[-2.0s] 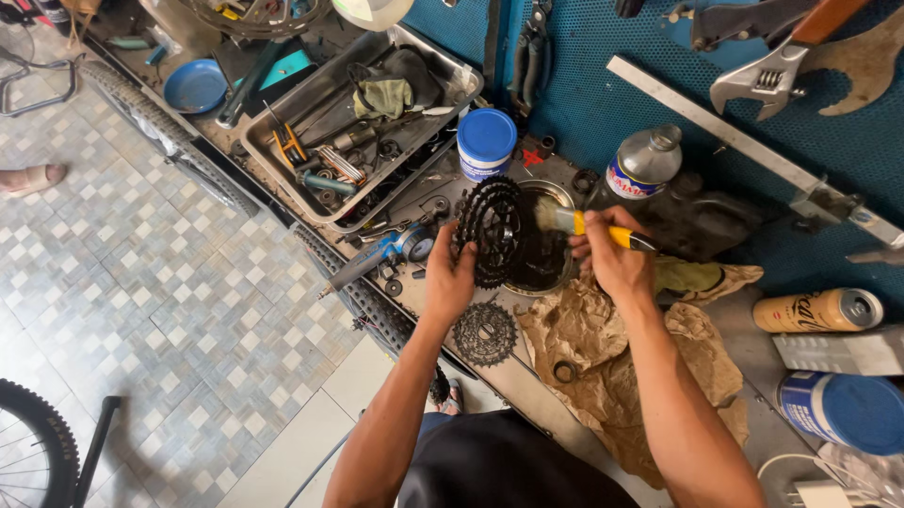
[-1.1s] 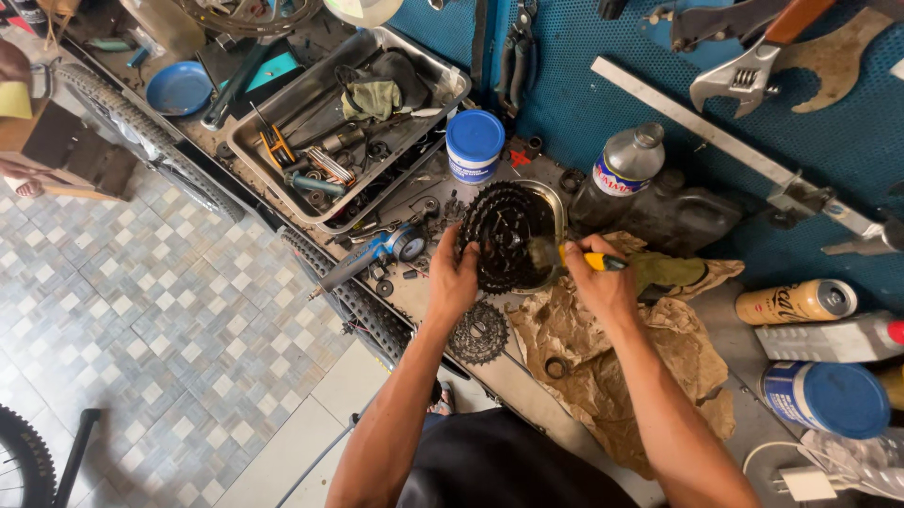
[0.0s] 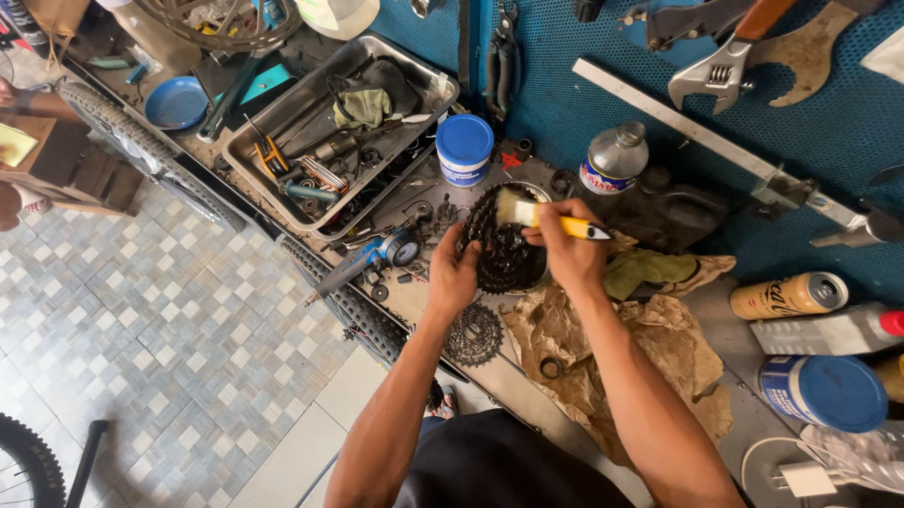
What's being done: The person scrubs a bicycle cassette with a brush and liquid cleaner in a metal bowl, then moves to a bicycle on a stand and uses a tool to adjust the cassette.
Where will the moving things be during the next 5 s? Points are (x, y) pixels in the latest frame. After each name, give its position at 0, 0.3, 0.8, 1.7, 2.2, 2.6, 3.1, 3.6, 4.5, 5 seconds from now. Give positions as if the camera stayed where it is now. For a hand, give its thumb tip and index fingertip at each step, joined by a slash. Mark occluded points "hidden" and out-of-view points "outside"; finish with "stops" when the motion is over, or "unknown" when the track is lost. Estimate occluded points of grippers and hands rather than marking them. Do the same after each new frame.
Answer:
black bicycle cassette: (501, 240) (508, 250) (501, 237) (504, 229) (508, 226) (512, 222) (497, 215) (495, 217) (479, 212) (484, 210)
yellow-handled paintbrush: (551, 220) (548, 223) (559, 233) (560, 262) (556, 253) (532, 257) (571, 269) (553, 275) (566, 255) (567, 236)
left hand: (477, 243)/(471, 221) (484, 246)/(473, 221) (471, 240)/(466, 219) (475, 239)/(466, 219) (477, 231)/(463, 212) (479, 236)/(470, 211) (470, 223)/(459, 205) (472, 230)/(461, 212) (444, 230)/(435, 210) (453, 230)/(447, 211)
right hand: (547, 211)/(546, 216) (540, 216)/(540, 219) (547, 233)/(546, 221) (551, 257)/(553, 258) (544, 248)/(547, 244) (524, 260)/(526, 249) (560, 264)/(562, 265) (540, 270)/(541, 267) (560, 252)/(565, 259) (562, 224)/(556, 233)

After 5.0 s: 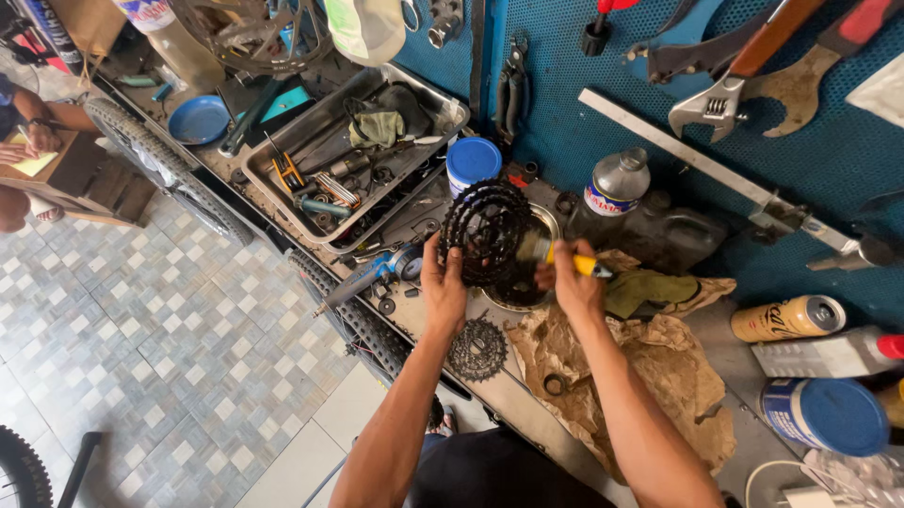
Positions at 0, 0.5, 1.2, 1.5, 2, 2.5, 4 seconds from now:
black bicycle cassette: (487, 230) (516, 255) (512, 248) (515, 253) (521, 257) (502, 241) (502, 215)
yellow-handled paintbrush: (566, 258) (578, 229) (588, 231) (577, 234) (581, 233) (585, 245) (519, 283)
left hand: (457, 249)/(452, 231) (486, 258)/(485, 241) (479, 253)/(475, 235) (486, 257)/(483, 237) (489, 255)/(484, 233) (475, 250)/(471, 230) (463, 232)/(474, 223)
right hand: (562, 247)/(556, 255) (573, 213)/(564, 222) (579, 214)/(578, 226) (572, 220)/(568, 228) (566, 221)/(565, 220) (576, 233)/(572, 239) (506, 281)/(509, 276)

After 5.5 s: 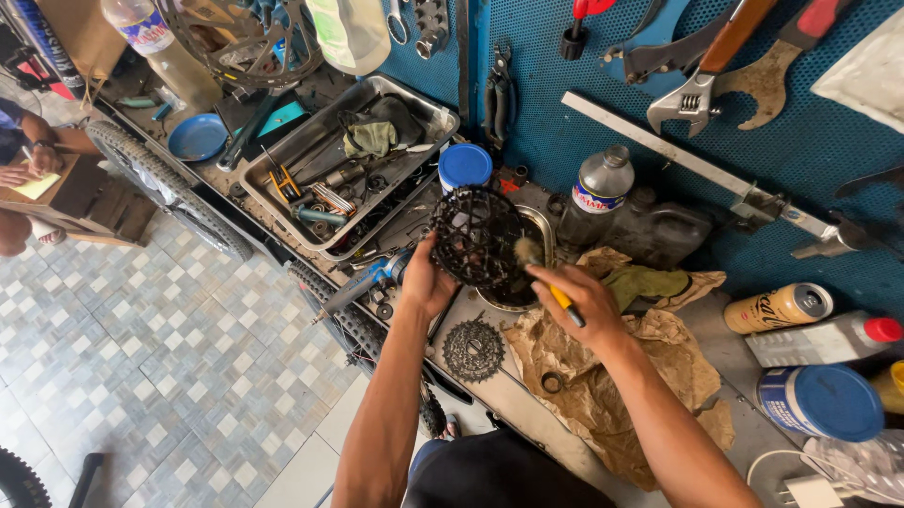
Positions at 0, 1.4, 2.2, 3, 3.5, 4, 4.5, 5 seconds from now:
black bicycle cassette: (476, 234) (488, 253) (498, 250) (472, 253) (490, 264) (499, 267) stops
yellow-handled paintbrush: (549, 285) (525, 243) (538, 249) (550, 276) (542, 240) (538, 239) (516, 250) (534, 244)
left hand: (432, 233)/(458, 228) (463, 254)/(453, 224) (474, 251)/(468, 219) (436, 248)/(431, 226) (465, 248)/(457, 226) (475, 252)/(467, 228) (481, 250)/(467, 229) (482, 250)/(474, 225)
right hand: (536, 292)/(530, 269) (511, 235)/(514, 237) (528, 250)/(532, 236) (539, 278)/(548, 278) (529, 226)/(534, 239) (521, 228)/(527, 236) (507, 239)/(509, 246) (516, 230)/(529, 242)

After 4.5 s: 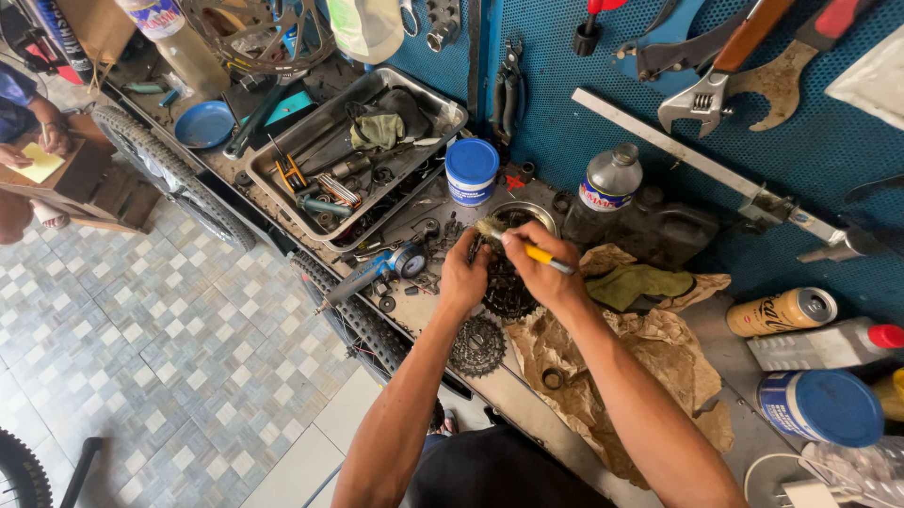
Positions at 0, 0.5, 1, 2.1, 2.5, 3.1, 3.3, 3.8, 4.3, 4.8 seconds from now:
black bicycle cassette: (506, 274) (507, 267) (509, 260) (507, 241) (513, 219) (507, 219) (517, 213) (521, 216) (496, 216) (499, 215)
yellow-handled paintbrush: (524, 247) (542, 241) (543, 242) (523, 237) (518, 254) (536, 262) (537, 264) (535, 258) (550, 273) (536, 262)
left hand: (488, 245)/(474, 224) (489, 246)/(482, 221) (486, 244)/(480, 217) (475, 250)/(472, 218) (462, 217)/(471, 218) (464, 221)/(471, 222) (472, 221)/(480, 220) (479, 222)/(486, 220) (444, 220)/(455, 216) (459, 213)/(467, 216)
right hand: (515, 236)/(517, 243) (524, 226)/(537, 239) (527, 231)/(534, 239) (508, 237)/(509, 221) (506, 260)/(502, 240) (524, 266)/(523, 245) (521, 263)/(522, 247) (517, 257)/(521, 241) (542, 277)/(548, 263) (528, 258)/(527, 257)

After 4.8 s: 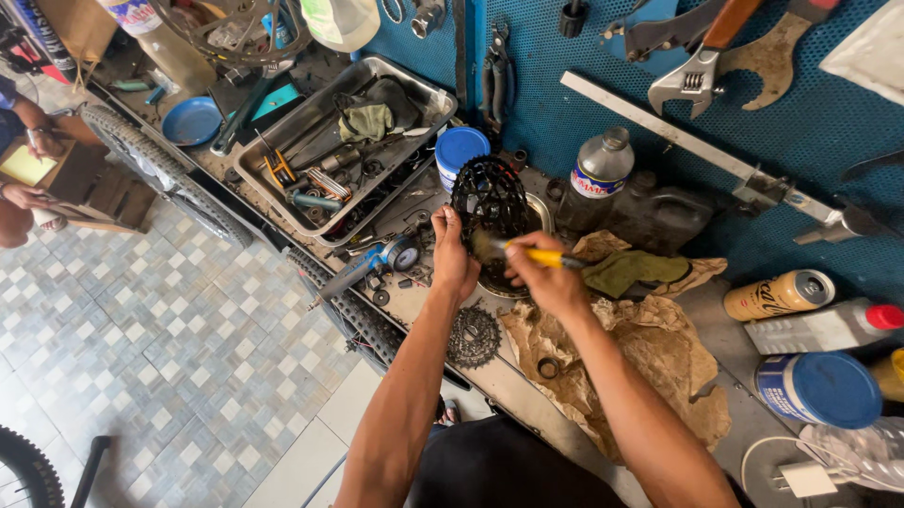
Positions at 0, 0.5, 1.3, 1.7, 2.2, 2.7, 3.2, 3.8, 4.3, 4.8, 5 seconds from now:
black bicycle cassette: (489, 206) (487, 210) (484, 211) (475, 197) (490, 206) (496, 209) (472, 204) (492, 202) (470, 205) (473, 210) (483, 201)
yellow-handled paintbrush: (527, 253) (539, 265) (551, 274) (561, 261) (533, 251) (531, 253) (541, 273) (516, 259) (538, 265) (553, 257) (540, 265)
left hand: (448, 205)/(456, 208) (448, 209)/(458, 214) (434, 209)/(451, 203) (439, 203)/(446, 191) (454, 215)/(458, 205) (459, 217)/(463, 209) (440, 221)/(443, 204) (466, 217)/(466, 202) (443, 213)/(453, 199) (469, 233)/(453, 202) (470, 225)/(451, 200)
right hand: (519, 249)/(518, 247) (522, 264)/(524, 263) (538, 271)/(539, 272) (547, 260)/(548, 261) (521, 251)/(526, 250) (521, 253)/(526, 252) (530, 272)/(540, 259) (503, 251)/(519, 260) (529, 261)/(540, 263) (539, 246)/(540, 257) (527, 257)/(527, 268)

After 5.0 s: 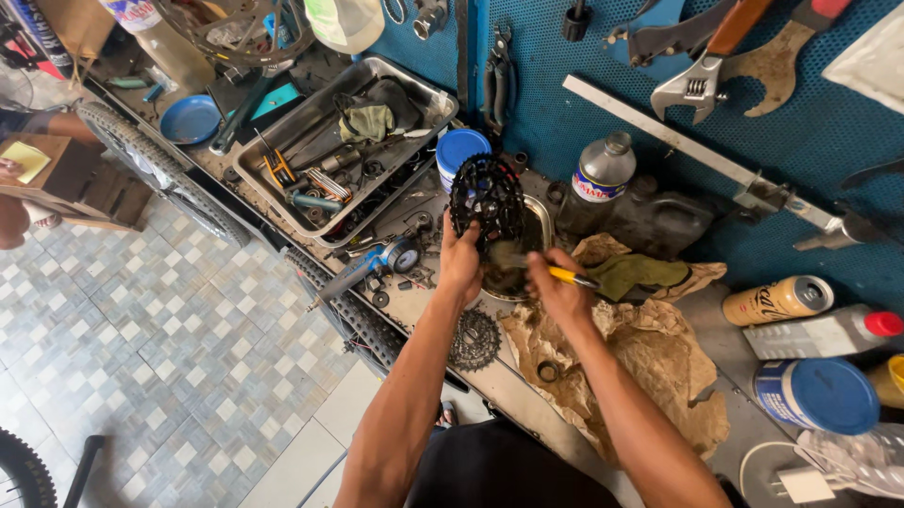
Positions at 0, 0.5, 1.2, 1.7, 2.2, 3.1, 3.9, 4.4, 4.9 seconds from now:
black bicycle cassette: (487, 203) (478, 210) (486, 218) (504, 223) (496, 196) (501, 211) (478, 212) (496, 206) (500, 204)
yellow-handled paintbrush: (544, 268) (543, 272) (560, 262) (548, 258) (542, 269) (540, 250) (568, 246) (544, 260) (533, 269)
left hand: (475, 226)/(456, 201) (472, 225)/(456, 203) (467, 220)/(453, 205) (491, 228)/(483, 208) (482, 211)/(476, 189) (488, 218)/(469, 194) (451, 213)/(464, 200) (475, 204)/(486, 190) (482, 208)/(489, 195)
right hand: (531, 260)/(530, 271) (527, 262)/(532, 276) (548, 250)/(549, 264) (536, 248)/(546, 263) (534, 261)/(544, 267) (528, 241)/(539, 249) (558, 236)/(552, 248) (531, 254)/(536, 259) (517, 266)/(524, 258)

